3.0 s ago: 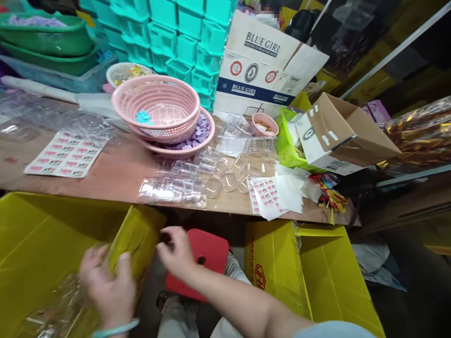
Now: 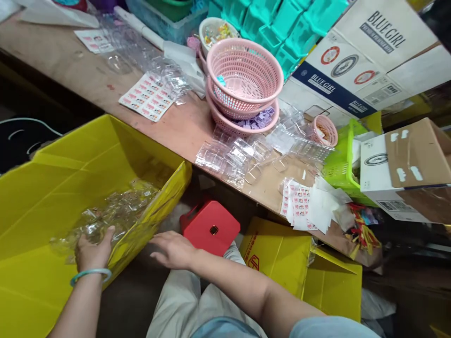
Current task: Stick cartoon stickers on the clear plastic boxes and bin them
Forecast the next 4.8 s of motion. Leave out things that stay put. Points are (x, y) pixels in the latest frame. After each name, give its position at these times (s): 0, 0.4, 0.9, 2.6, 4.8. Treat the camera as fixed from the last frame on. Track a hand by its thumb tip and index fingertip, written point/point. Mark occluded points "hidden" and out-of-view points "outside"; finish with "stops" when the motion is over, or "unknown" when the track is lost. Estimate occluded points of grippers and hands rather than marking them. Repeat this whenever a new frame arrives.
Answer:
red plastic stool: (211, 229) (211, 229) (211, 229) (211, 230) (206, 217)
small clear plastic box: (280, 163) (280, 163) (268, 161) hidden hidden
left hand: (119, 225)/(99, 226) (262, 190)/(261, 175) (263, 180)/(265, 166) (195, 210)/(179, 198) (223, 206)/(216, 205)
right hand: (149, 258)/(147, 244) (279, 175)/(282, 167) (279, 166)/(272, 154) (225, 209)/(225, 199) (240, 217)/(238, 212)

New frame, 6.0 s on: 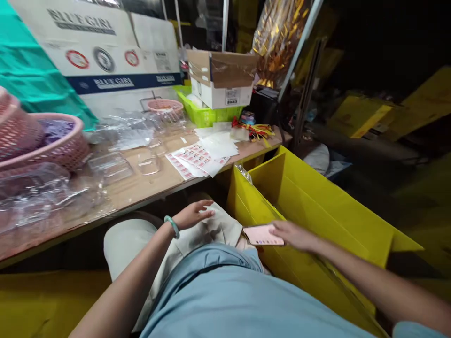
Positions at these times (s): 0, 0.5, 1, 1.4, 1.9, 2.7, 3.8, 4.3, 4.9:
smartphone: (264, 235) (221, 193) (218, 179) (221, 178) (217, 172) (215, 173) (274, 141) (272, 129) (267, 140)
left hand: (215, 212)/(214, 205) (206, 172)/(212, 170) (207, 151)/(214, 153) (212, 152)/(217, 153) (206, 150)/(212, 151) (204, 149)/(210, 152) (206, 160)/(214, 167) unknown
right hand: (268, 232)/(268, 236) (230, 211)/(226, 197) (219, 185)/(219, 179) (227, 172)/(230, 168) (209, 180)/(223, 160) (207, 174)/(220, 160) (272, 140)/(279, 137) (264, 129)/(269, 128) (212, 196)/(208, 197)

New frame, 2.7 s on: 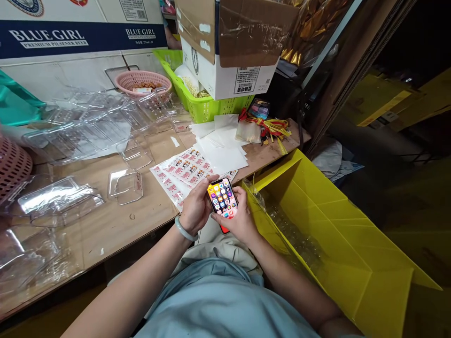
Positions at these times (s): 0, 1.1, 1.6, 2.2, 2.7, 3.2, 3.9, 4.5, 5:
smartphone: (223, 201) (294, 147) (293, 131) (284, 145) stops
pile of clear plastic boxes: (28, 258) (28, 258) (28, 258) (28, 258) (28, 258) (28, 258) outside outside outside
left hand: (210, 179)/(218, 177) (213, 194)/(222, 195) unknown
right hand: (214, 215)/(231, 190) (295, 149)/(302, 145) (286, 132)/(291, 130) (216, 219)/(210, 219) (215, 226)/(218, 231) (173, 288)/(171, 284) outside unknown

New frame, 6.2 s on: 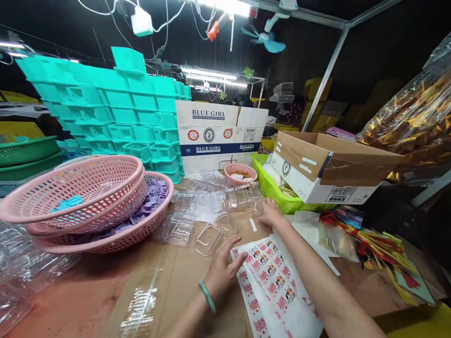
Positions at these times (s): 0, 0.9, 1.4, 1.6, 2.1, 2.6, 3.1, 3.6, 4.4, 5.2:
small clear plastic box: (258, 207) (239, 226) (238, 223) (219, 227) hidden hidden hidden hidden hidden hidden
left hand: (246, 254)/(243, 238) (236, 216)/(238, 221) (237, 213)/(236, 216) (214, 222)/(218, 222) unknown
right hand: (260, 215)/(260, 203) (257, 188)/(259, 191) unknown

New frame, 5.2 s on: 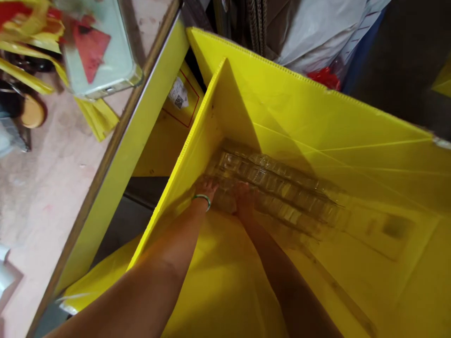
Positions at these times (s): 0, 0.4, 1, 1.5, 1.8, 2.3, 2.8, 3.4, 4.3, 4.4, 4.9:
long stack of clear plastic boxes: (225, 197) (227, 198) (159, 245) hidden hidden hidden hidden hidden hidden hidden hidden

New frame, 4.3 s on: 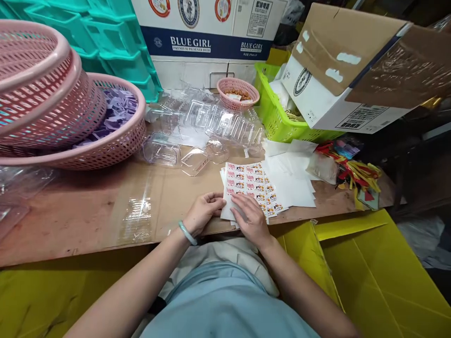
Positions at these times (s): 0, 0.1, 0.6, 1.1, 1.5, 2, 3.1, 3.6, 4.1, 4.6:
small cartoon sticker: hidden hidden hidden hidden hidden (237, 193) (238, 194) (282, 176) (230, 188) (251, 182)
left hand: (230, 201)/(227, 197) (233, 201)/(231, 197) (236, 196)/(235, 199) (237, 201)/(233, 199) (234, 201)/(234, 202) (237, 200)/(236, 203) (240, 196)/(235, 204) (237, 197)/(234, 195) (223, 193)/(225, 195) (228, 157)/(215, 140)
right hand: (234, 209)/(229, 198) (235, 204)/(231, 192) (235, 201)/(232, 189) (238, 195)/(233, 193) (232, 202)/(231, 194) (241, 193)/(237, 194) (239, 196)/(235, 196) (281, 179)/(280, 173) (240, 189)/(240, 182) (253, 174)/(254, 176)

